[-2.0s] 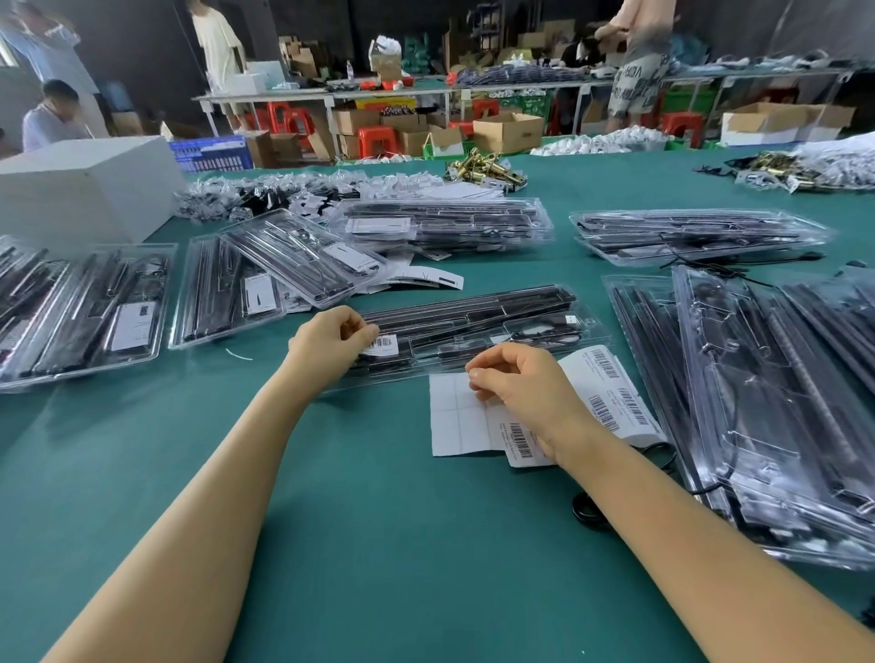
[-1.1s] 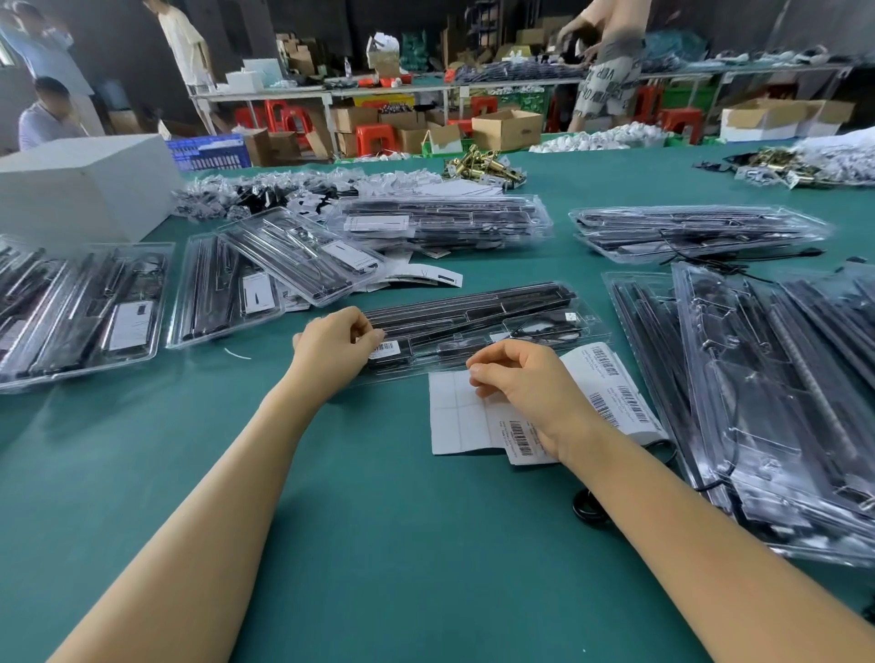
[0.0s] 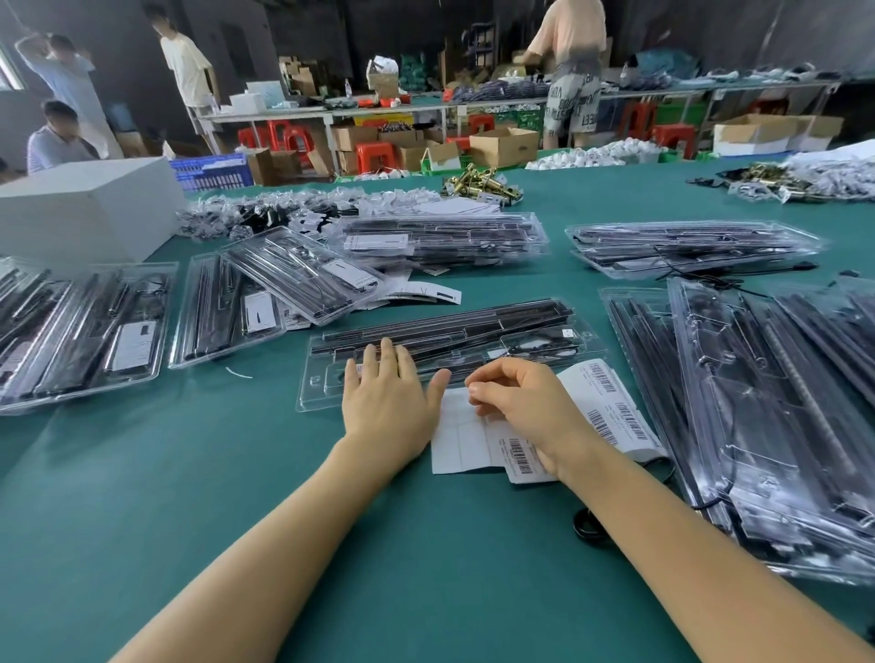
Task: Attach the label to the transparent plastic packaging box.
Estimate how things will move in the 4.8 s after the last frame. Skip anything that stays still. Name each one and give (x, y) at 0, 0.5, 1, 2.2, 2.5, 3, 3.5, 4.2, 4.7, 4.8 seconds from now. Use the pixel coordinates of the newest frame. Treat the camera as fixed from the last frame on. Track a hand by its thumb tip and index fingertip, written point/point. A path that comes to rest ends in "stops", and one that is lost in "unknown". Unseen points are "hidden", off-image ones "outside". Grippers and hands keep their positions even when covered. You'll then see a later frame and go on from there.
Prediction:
small white barcode label: hidden (382, 365) (382, 365) (461, 311) hidden hidden hidden hidden hidden hidden
clear plastic box with black rods and white card: (447, 349) (447, 349) (446, 346) (450, 299) (591, 177) (568, 272) (548, 300) (424, 203) (432, 225) (435, 224)
white barcode label sheet: (540, 425) (540, 424) (538, 423) (522, 433) stops
left hand: (442, 371)/(397, 340) (416, 369)/(369, 344) (356, 355)/(302, 368) (332, 271)/(345, 260) (400, 303)/(422, 296) (427, 321)/(448, 344) (413, 333)/(425, 344) (333, 239)/(339, 235) (366, 235)/(351, 240) (386, 232)/(378, 242)
right hand: (471, 386)/(464, 384) (471, 387)/(464, 384) (474, 386)/(465, 385) (511, 343)/(532, 317) (569, 282)/(578, 299) (569, 295)/(558, 325) (535, 316)/(520, 341) (517, 371)/(509, 367) stops

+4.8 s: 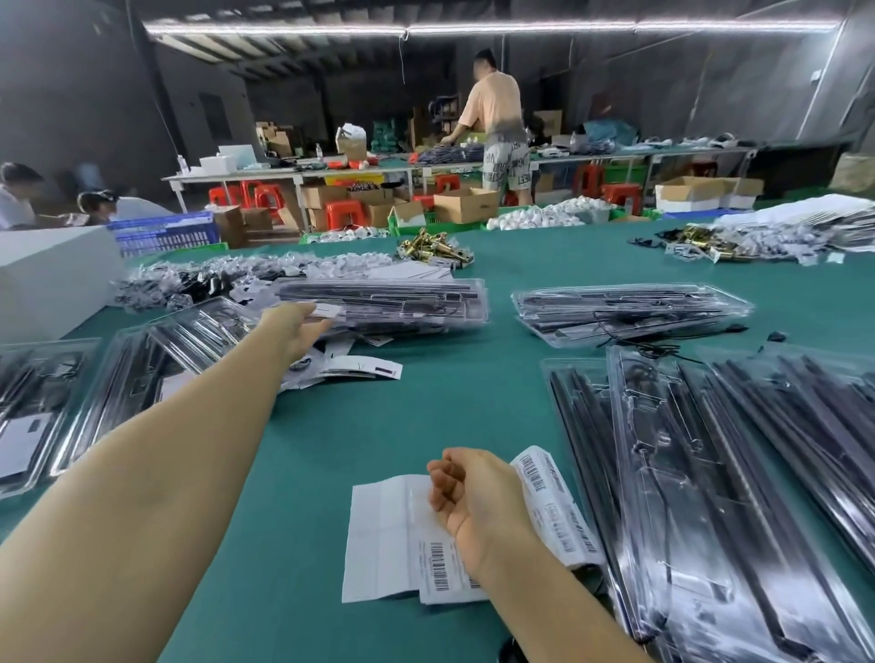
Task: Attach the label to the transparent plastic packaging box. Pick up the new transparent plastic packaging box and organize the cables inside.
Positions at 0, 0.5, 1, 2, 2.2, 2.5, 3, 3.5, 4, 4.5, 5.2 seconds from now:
white barcode label sheet: (451, 536) (451, 536) (451, 536) (472, 534) (473, 536) (471, 544) (439, 554) (454, 567) (405, 630) stops
clear plastic box with black rods and cable: (704, 488) (704, 488) (704, 488) (704, 488) (704, 503) (690, 493) (619, 479) (534, 272) (406, 424) (412, 418) (433, 415)
black USB cable: (513, 651) (513, 651) (513, 651) (513, 651) (536, 630) (500, 643) outside (292, 288) (205, 470) (208, 438) (226, 445)
left hand: (320, 307)/(315, 315) (366, 288)/(358, 303) (429, 416)/(444, 431) (411, 508)/(442, 485) (410, 507)/(440, 485) (411, 508)/(437, 486) (410, 505)/(436, 483) (422, 519)/(435, 488) (381, 476)/(425, 500) (300, 424)/(325, 418) (293, 451)/(296, 437)
right hand: (441, 464)/(438, 454) (444, 467)/(436, 457) (445, 463)/(439, 453) (649, 373)/(679, 360) (631, 414)/(714, 407) (632, 418)/(721, 408) (625, 410)/(634, 420) (636, 309)/(622, 321) (454, 422)/(452, 439) (455, 424)/(455, 438) (468, 436)/(468, 435)

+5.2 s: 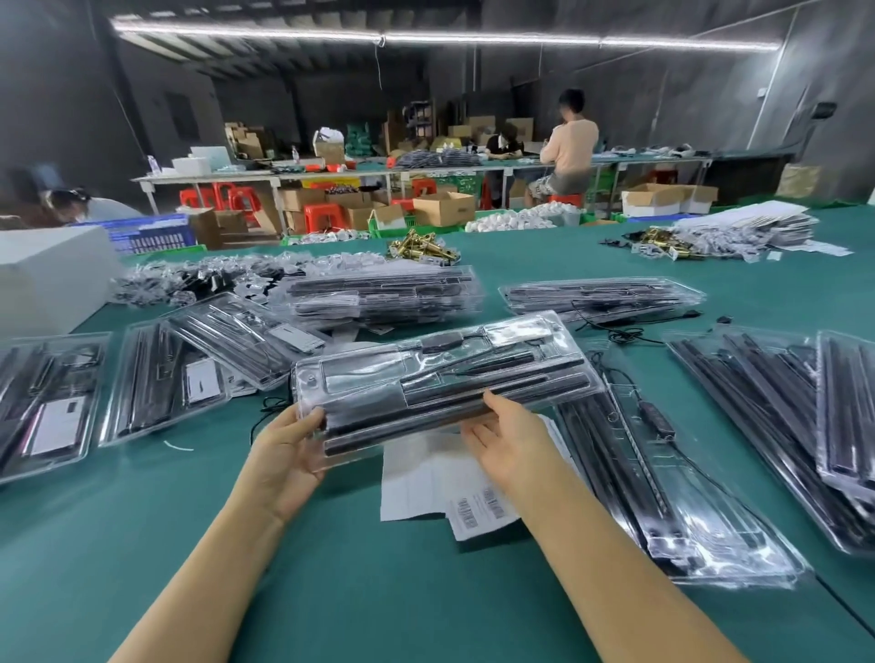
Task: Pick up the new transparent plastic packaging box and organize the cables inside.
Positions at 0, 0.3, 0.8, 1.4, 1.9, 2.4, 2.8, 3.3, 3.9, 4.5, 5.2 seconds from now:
clear plastic box with black rods and cable: (444, 383) (436, 384) (427, 364) (507, 317) (408, 381) (310, 388) (314, 391) (352, 404) (365, 402) (370, 406) (370, 409)
black USB cable: (271, 409) (261, 409) (254, 360) (628, 241) (610, 339) (494, 346) (497, 356) (497, 355) (514, 336) (530, 340) (521, 382)
left hand: (329, 414)/(332, 401) (324, 414)/(321, 408) (313, 375)/(321, 370) (326, 379)/(327, 391) (304, 396)/(302, 401) (180, 386)/(203, 401) (292, 409)/(228, 398) (310, 405)/(294, 392) (336, 405)/(322, 383) (343, 409)/(331, 388) (336, 401)/(329, 385)
right hand: (475, 398)/(473, 400) (458, 403)/(462, 397) (463, 397)/(476, 348) (507, 339)/(493, 366) (408, 404)/(393, 422) (453, 395)/(457, 398) (437, 412)/(444, 422) (498, 353)/(493, 339) (519, 347)/(527, 326) (550, 348)/(536, 328) (566, 342)/(565, 341)

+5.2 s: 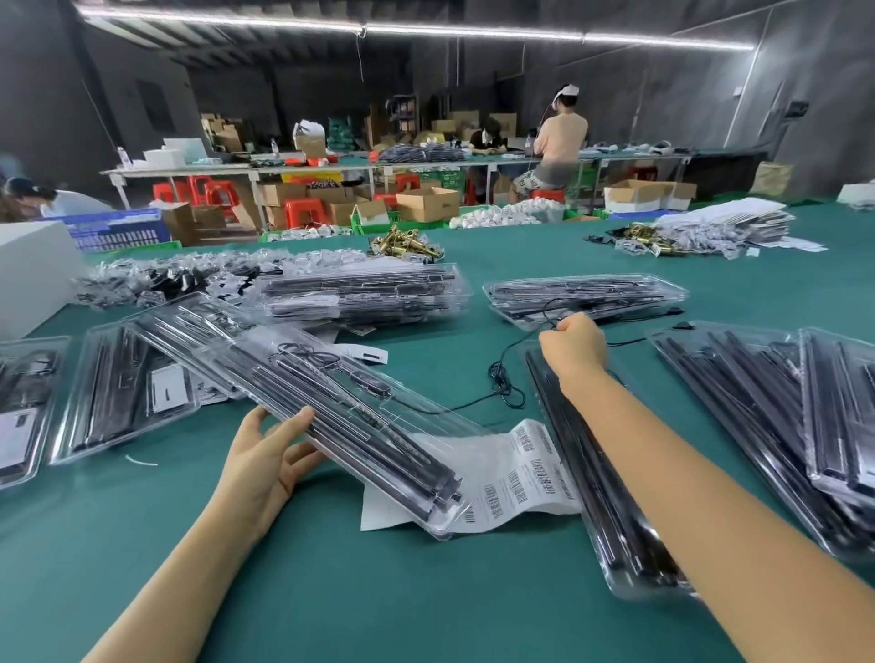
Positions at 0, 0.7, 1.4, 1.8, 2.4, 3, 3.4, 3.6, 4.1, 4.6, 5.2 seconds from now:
clear plastic box with black rods and cable: (349, 417) (294, 411) (253, 434) stops
black USB cable: (506, 385) (484, 355) (411, 428) (408, 443) (409, 431) (413, 440) (428, 425) (422, 425) (418, 411) (418, 400) (415, 393)
left hand: (311, 409)/(304, 392) (256, 399)/(256, 390) (391, 452)/(391, 411) (384, 442)/(388, 424) (399, 428)/(410, 418) (420, 409)/(407, 423) (408, 442)/(407, 424) (400, 424)/(402, 425) (391, 408)/(401, 383) (381, 397)/(387, 381) (396, 397)/(408, 397)
right hand: (552, 342)/(551, 341) (477, 344)/(478, 346) (423, 424)/(426, 429) (407, 427)/(406, 458) (412, 427)/(397, 412) (414, 432)/(424, 415) (436, 412)/(449, 433) (428, 422)/(446, 441) (424, 407)/(426, 436) (436, 415)/(436, 386) (444, 392)/(438, 384)

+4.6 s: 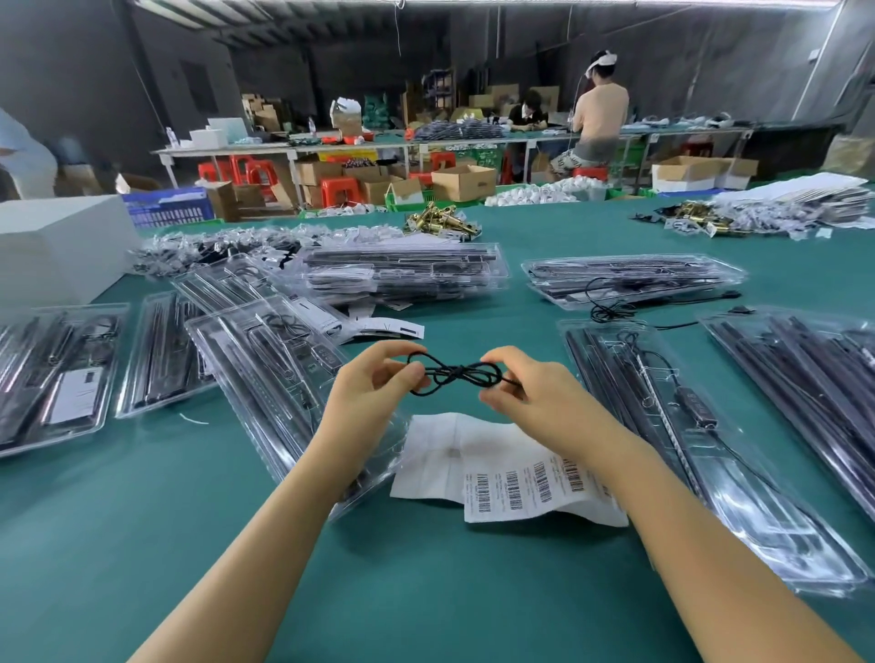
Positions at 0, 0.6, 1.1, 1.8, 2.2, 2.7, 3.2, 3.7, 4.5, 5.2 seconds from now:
black USB cable: (458, 373) (455, 365) (436, 361) (451, 370) (431, 370) (397, 378) (388, 377) (408, 369) (450, 379) (462, 391)
left hand: (421, 368)/(428, 352) (437, 369)/(448, 369) (427, 360)/(445, 361) (444, 373)/(447, 402) (448, 369)/(451, 406) (398, 361)/(412, 378) (383, 351)/(404, 354) (405, 359)/(424, 349) (444, 379)/(447, 376) (445, 389)/(455, 389)
right hand: (476, 389)/(476, 360) (485, 366)/(480, 357) (478, 356)/(479, 369) (467, 391)/(454, 353) (451, 412)/(452, 352) (414, 420)/(424, 361) (431, 415)/(429, 422) (455, 405)/(452, 389) (456, 386)/(473, 377) (469, 378)/(485, 374)

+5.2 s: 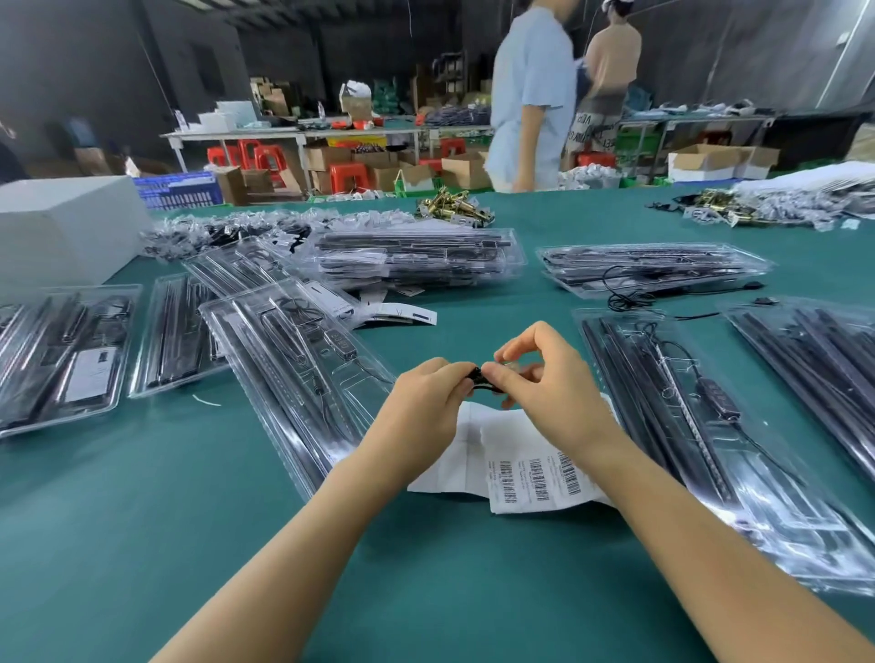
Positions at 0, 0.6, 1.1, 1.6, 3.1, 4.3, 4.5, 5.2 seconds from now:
clear plastic box with black rods and cable: (310, 383) (310, 383) (310, 383) (319, 411) (326, 414) (332, 424) (333, 426) (409, 404)
black USB cable: (479, 377) (459, 385) (490, 379) (490, 392) (457, 383) (444, 381) (437, 383) (497, 386)
left hand: (461, 375)/(471, 376) (465, 377)/(444, 380) (457, 397)/(437, 360) (457, 386)/(451, 398) (435, 361)/(444, 372) (422, 394)/(372, 420) (434, 390)/(371, 419) (503, 447)/(462, 419)
right hand: (485, 364)/(502, 360) (466, 397)/(474, 385) (503, 379)/(513, 385) (488, 394)/(493, 397) (461, 382)/(452, 395) (435, 388)/(430, 381) (428, 392)/(422, 385) (486, 384)/(483, 391)

